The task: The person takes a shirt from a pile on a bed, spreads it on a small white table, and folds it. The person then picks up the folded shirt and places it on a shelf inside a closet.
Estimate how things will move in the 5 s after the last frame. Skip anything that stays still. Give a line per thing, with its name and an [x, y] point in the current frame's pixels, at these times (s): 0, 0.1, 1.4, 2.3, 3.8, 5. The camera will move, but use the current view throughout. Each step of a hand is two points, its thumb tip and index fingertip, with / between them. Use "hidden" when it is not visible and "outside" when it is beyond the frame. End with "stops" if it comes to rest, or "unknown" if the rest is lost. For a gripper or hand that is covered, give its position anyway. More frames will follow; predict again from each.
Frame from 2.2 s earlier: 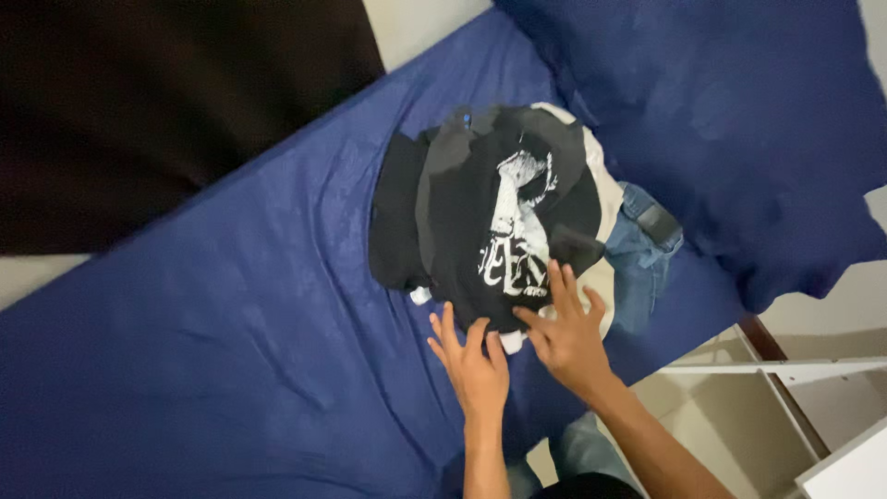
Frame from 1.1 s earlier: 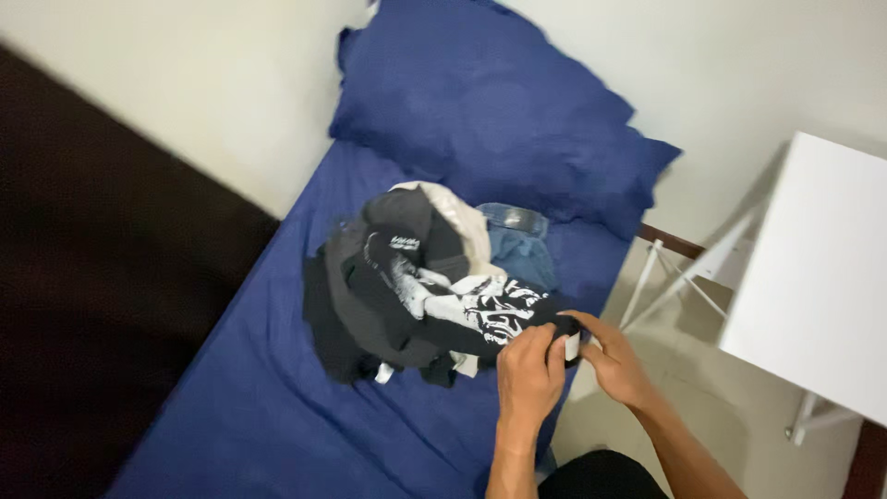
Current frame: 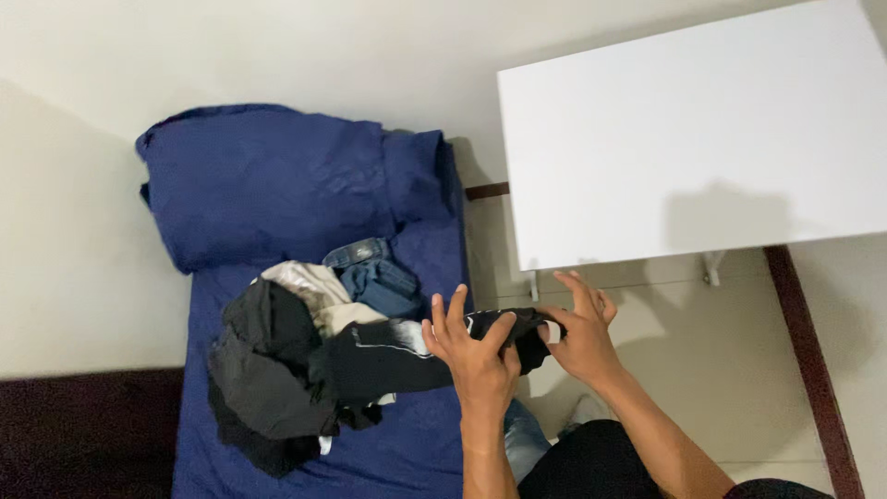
black T-shirt with white print: [423, 353] [491, 340] [769, 302] [788, 167] [757, 127] [715, 139]
left hand: [507, 342]/[513, 320] [533, 337]/[541, 319] [684, 253]/[697, 228] [703, 97]/[708, 79] [670, 65]/[644, 49] [662, 103]/[636, 89]
right hand: [544, 329]/[536, 313] [574, 326]/[571, 309] [854, 283]/outside outside [808, 48]/[823, 7] [742, 119]/[745, 93]

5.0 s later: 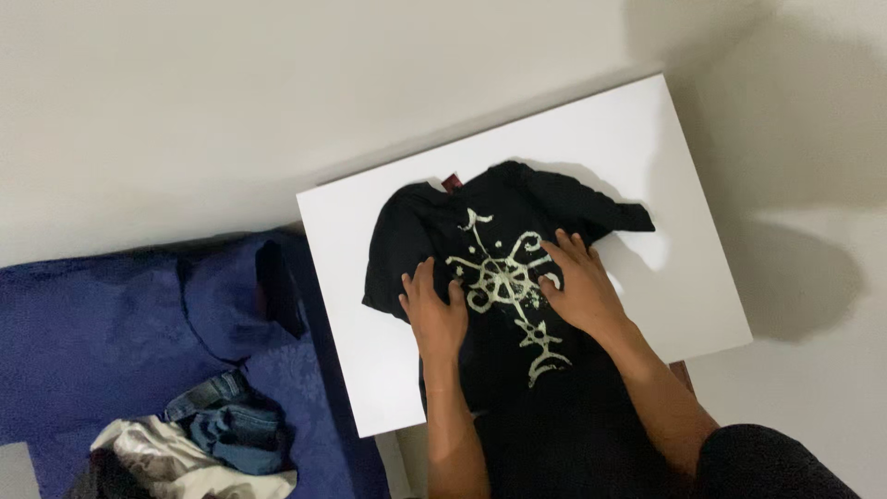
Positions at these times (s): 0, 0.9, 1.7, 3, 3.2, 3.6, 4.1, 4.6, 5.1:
black T-shirt with white print: [516, 312] [519, 308] [505, 309] [503, 287] [504, 285] [504, 285] [503, 286] [493, 272] [497, 265]
left hand: [454, 282]/[428, 259] [494, 313]/[476, 283] [451, 289]/[432, 267] [429, 297]/[408, 281] [439, 312]/[415, 298] [451, 288]/[429, 267] [447, 277]/[430, 252] [425, 291]/[402, 274] [431, 301]/[406, 287]
right hand: [541, 281]/[544, 243] [533, 316]/[556, 274] [524, 326]/[553, 279] [551, 329]/[521, 261] [557, 320]/[518, 257] [538, 303]/[553, 262] [537, 322]/[560, 279] [539, 296]/[540, 246] [543, 279]/[537, 231]

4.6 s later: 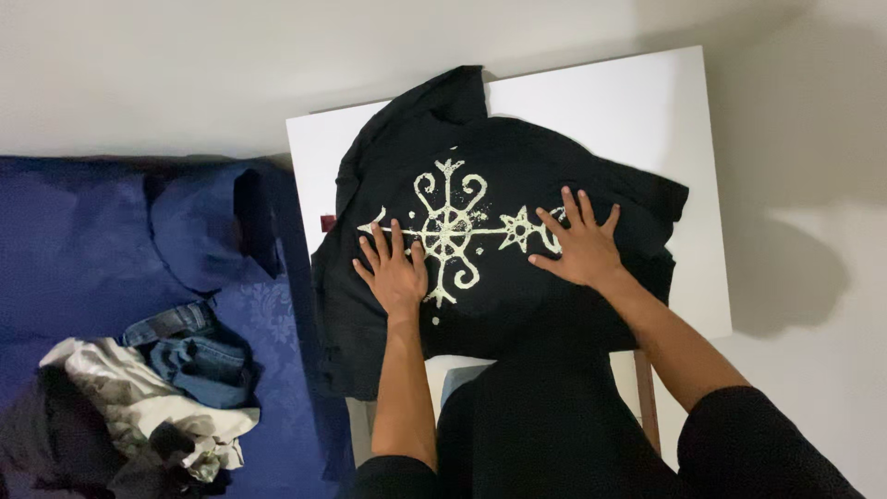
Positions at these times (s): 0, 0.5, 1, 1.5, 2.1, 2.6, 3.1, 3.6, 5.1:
black T-shirt with white print: [488, 233] [493, 226] [496, 228] [497, 233] [497, 233] [497, 231] [501, 229] [501, 229] [505, 216]
left hand: [416, 243]/[393, 221] [421, 254]/[396, 237] [436, 268]/[412, 243] [432, 266]/[411, 239] [461, 300]/[437, 273] [464, 301]/[440, 274] [475, 340]/[444, 310] [452, 364]/[451, 335] [404, 319]/[403, 312]
right hand: [532, 263]/[541, 212] [538, 246]/[540, 196] [576, 260]/[590, 224] [572, 268]/[590, 231] [585, 298]/[598, 265] [589, 291]/[602, 256] [586, 308]/[599, 271] [603, 349]/[610, 306] [649, 306]/[654, 298]

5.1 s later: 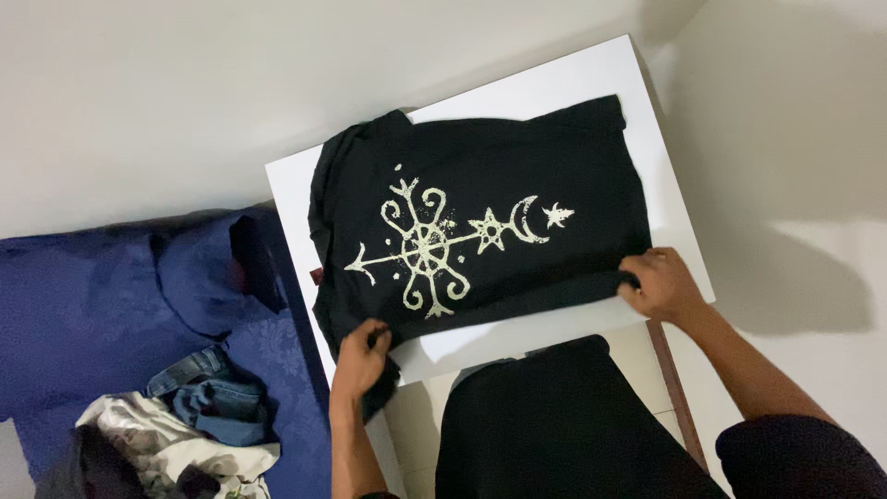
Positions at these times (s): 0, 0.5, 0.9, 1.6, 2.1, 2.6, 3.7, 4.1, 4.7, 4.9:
black T-shirt with white print: [474, 222] [472, 213] [475, 210] [474, 211] [474, 209] [474, 208] [507, 206] [501, 206] [491, 207] [493, 208]
left hand: [387, 332]/[386, 325] [376, 254]/[376, 251] [379, 233]/[375, 233] [387, 229]/[366, 222] [488, 253]/[471, 228] [464, 255]/[451, 231] [434, 314]/[412, 289] [376, 340]/[356, 317] [309, 281]/[303, 274] [310, 264]/[298, 259]
right hand: [623, 287]/[628, 278] [610, 208]/[614, 209] [615, 197]/[617, 194] [610, 193]/[635, 170] [486, 271]/[485, 237] [520, 253]/[524, 219] [512, 252]/[515, 211] [417, 277]/[397, 246] [376, 245]/[371, 235] [380, 224]/[376, 212]

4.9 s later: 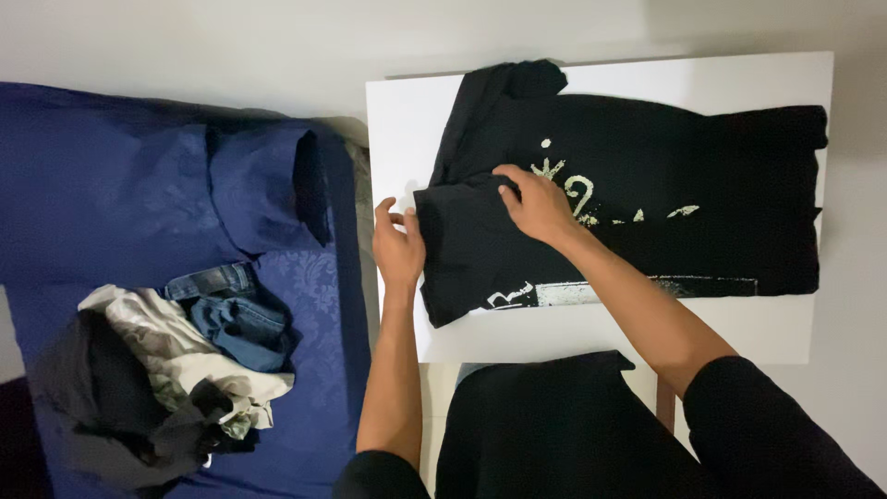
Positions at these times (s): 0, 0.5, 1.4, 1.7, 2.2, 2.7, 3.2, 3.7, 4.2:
left hand: [408, 212]/[393, 202] [416, 202]/[414, 204] [429, 280]/[415, 281] [434, 305]/[425, 308] [415, 290]/[407, 292] [428, 273]/[412, 259] [428, 184]/[409, 167] [423, 196]/[419, 187] [432, 299]/[430, 292]
right hand: [500, 190]/[496, 173] [508, 184]/[510, 172] [472, 290]/[465, 258] [467, 304]/[457, 271] [471, 311]/[462, 272] [504, 289]/[502, 252] [524, 178]/[537, 144] [529, 196]/[530, 185] [537, 292]/[535, 281]

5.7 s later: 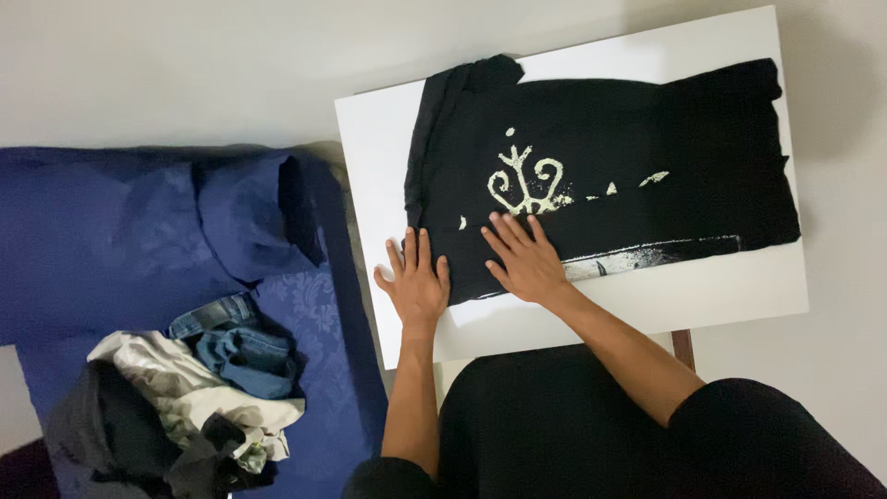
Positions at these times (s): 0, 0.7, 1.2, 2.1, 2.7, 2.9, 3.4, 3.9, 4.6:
black T-shirt with white print: [596, 180] [603, 185] [607, 181] [609, 173] [611, 169] [618, 170] [621, 249] [615, 268] [623, 268]
left hand: [442, 259]/[421, 232] [550, 248]/[524, 217] [551, 247]/[527, 217] [518, 154]/[499, 130] [496, 119]/[495, 105] [495, 143]/[499, 125] [524, 284]/[524, 272] [522, 304]/[520, 295] [548, 296]/[538, 292]
right hand: [488, 263]/[489, 225] [639, 230]/[662, 198] [681, 239]/[702, 205] [723, 125]/[737, 91] [730, 96]/[732, 89] [741, 83]/[744, 80] [778, 205]/[780, 203] [772, 254]/[767, 252] [732, 249]/[732, 232]

